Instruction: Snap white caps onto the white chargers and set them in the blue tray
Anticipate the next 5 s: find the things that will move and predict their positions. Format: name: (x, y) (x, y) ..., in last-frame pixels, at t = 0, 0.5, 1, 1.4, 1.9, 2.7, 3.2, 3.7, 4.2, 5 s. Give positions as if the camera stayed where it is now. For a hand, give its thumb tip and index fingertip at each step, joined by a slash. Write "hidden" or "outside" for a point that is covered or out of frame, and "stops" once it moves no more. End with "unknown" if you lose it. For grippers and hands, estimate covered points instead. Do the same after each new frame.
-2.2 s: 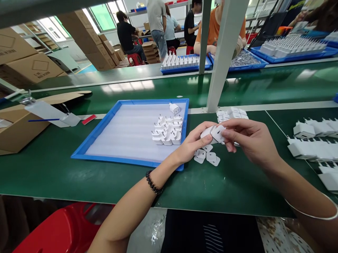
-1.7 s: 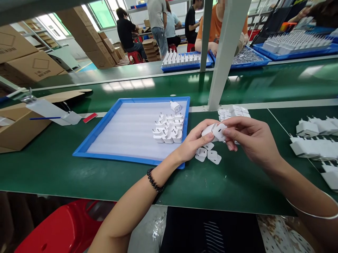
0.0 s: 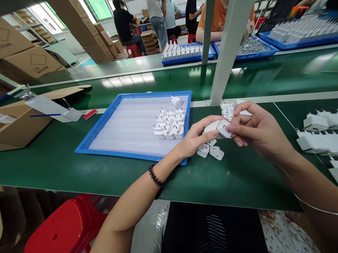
white charger: (214, 129) (215, 131) (215, 131) (214, 130) (214, 131) (210, 132) (206, 136) (204, 139) (211, 131) (206, 135)
white charger cap: (225, 129) (226, 131) (226, 131) (225, 130) (221, 132) (215, 131) (208, 136) (205, 134) (213, 128) (208, 135)
left hand: (222, 132)/(229, 124) (223, 136)/(232, 126) (222, 134)/(234, 126) (222, 133)/(231, 126) (223, 131)/(222, 133) (223, 145)/(218, 132) (218, 148)/(212, 140) (219, 142)/(212, 145) (218, 127)/(219, 130) (210, 118)/(210, 131)
right hand: (224, 130)/(235, 116) (225, 129)/(230, 121) (224, 128)/(229, 122) (222, 129)/(230, 121) (217, 132)/(225, 123) (225, 135)/(218, 124) (220, 141)/(212, 130) (217, 143)/(210, 133) (217, 135)/(208, 120) (213, 134)/(207, 119)

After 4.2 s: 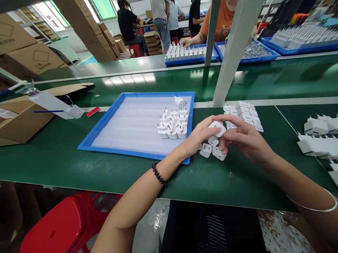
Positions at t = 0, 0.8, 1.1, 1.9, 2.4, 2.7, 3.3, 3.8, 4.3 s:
white charger: (215, 131) (211, 135) (153, 89) (157, 113) hidden hidden hidden hidden hidden
white charger cap: (218, 128) (212, 135) hidden hidden hidden hidden hidden hidden hidden
white charger: hidden hidden hidden hidden hidden hidden (314, 138) (286, 140) (298, 126)
white charger: hidden hidden hidden hidden hidden hidden (304, 137) (278, 139) (288, 125)
white charger: (305, 145) (305, 145) (305, 145) (305, 145) (305, 145) (305, 145) (298, 137) (273, 139) (283, 126)
left hand: (223, 127)/(223, 130) (215, 118)/(215, 131) (158, 88)/(150, 83) (157, 104)/(160, 109) (160, 104)/(160, 113) (159, 101)/(159, 112) (161, 101)/(160, 112) stops
right hand: (221, 135)/(212, 121) (217, 134)/(211, 119) (225, 121)/(223, 112) (222, 135)/(220, 131) (219, 133)/(218, 131) (257, 114)/(265, 108) (284, 138)/(312, 134) (267, 146)/(278, 135) (275, 130)/(285, 124)

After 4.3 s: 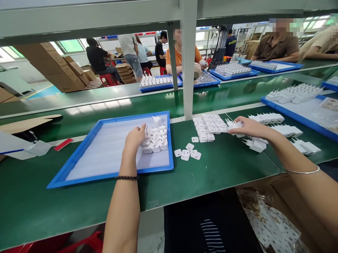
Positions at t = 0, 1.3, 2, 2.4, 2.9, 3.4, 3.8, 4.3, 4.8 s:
white charger: (239, 125) (194, 124) (191, 137) (184, 134) (186, 134) (186, 136) stops
white charger cap: (195, 139) (195, 139) (196, 140) (196, 140) (197, 124) (193, 134) (191, 135) stops
white charger: (235, 126) (185, 129) stops
white charger: (231, 126) (176, 131) stops
left hand: (145, 124)/(145, 134) (162, 122)/(159, 117) (188, 138)/(191, 132) (190, 137)/(186, 130) (190, 139)/(190, 133) (191, 144)/(192, 134) stops
right hand: (228, 131)/(234, 126) (185, 116)/(188, 115) (190, 128)/(186, 135) (197, 142)/(194, 142) (194, 127)/(195, 122) (194, 133)/(194, 134) (192, 134)/(192, 136) stops

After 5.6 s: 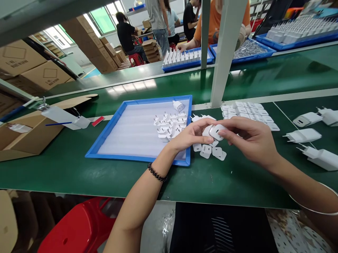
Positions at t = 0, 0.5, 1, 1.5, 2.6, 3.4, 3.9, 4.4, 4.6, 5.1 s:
white charger cap: (217, 132) (217, 131) (218, 134) (219, 136) (219, 134) (211, 130) (211, 137) (213, 133) (212, 137) (211, 138)
left hand: (215, 142)/(220, 127) (216, 142)/(220, 127) (218, 145)/(222, 130) (219, 147)/(224, 132) (220, 145)/(225, 131) (217, 138)/(216, 130) (224, 143)/(214, 136) (216, 140)/(214, 133) (218, 134)/(212, 135) (213, 132)/(211, 133)
right hand: (219, 132)/(213, 131) (219, 130)/(214, 125) (216, 134)/(224, 124) (216, 135)/(224, 125) (215, 134)/(223, 127) (213, 141)/(208, 126) (213, 144)/(203, 134) (210, 144)/(206, 130) (210, 146)/(206, 132) (209, 146)/(208, 135)

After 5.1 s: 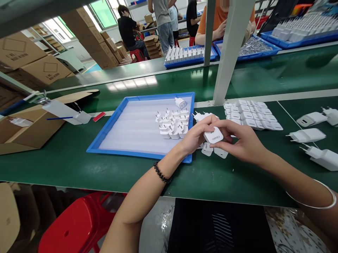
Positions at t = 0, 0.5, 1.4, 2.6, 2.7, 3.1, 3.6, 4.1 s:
white charger: (212, 136) (161, 96) (156, 132) stops
white charger cap: (214, 135) (165, 92) hidden hidden hidden hidden hidden hidden
white charger cap: hidden (215, 140) (215, 140) (215, 140) (215, 140) (218, 133) (227, 117) (232, 111)
left hand: (216, 129)/(214, 130) (167, 98)/(163, 91) (152, 113)/(155, 103) (212, 120)/(209, 110) (213, 121)/(210, 109) (217, 127)/(213, 116) (222, 130)/(220, 117) (224, 130)/(210, 118)
right hand: (211, 143)/(210, 132) (217, 129)/(215, 116) (213, 125)/(210, 119) (220, 142)/(211, 137) (218, 143)/(212, 139) (214, 135)/(215, 137) (225, 114)/(218, 113) (228, 109)/(229, 113)

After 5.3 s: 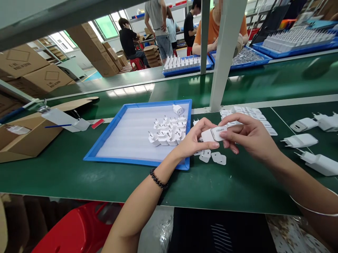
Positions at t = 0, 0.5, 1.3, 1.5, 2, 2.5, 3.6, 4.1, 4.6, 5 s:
white charger cap: (219, 134) (219, 135) (218, 136) (217, 136) (218, 137) (217, 136) (215, 136) (215, 136) (210, 140) (210, 141)
left hand: (224, 147)/(214, 133) (224, 148)/(214, 134) (223, 149)/(215, 133) (223, 149)/(214, 134) (223, 150)/(215, 134) (223, 150)/(213, 135) (221, 150)/(208, 132) (220, 153)/(210, 134) (214, 153)/(212, 139) (213, 153)/(211, 140)
right hand: (218, 133)/(220, 128) (216, 136)/(220, 131) (215, 137)/(225, 126) (215, 137)/(226, 127) (215, 137)/(226, 129) (215, 136)/(227, 129) (212, 137)/(225, 134) (213, 138)/(225, 134) (211, 142)/(220, 139) (211, 143)/(218, 139)

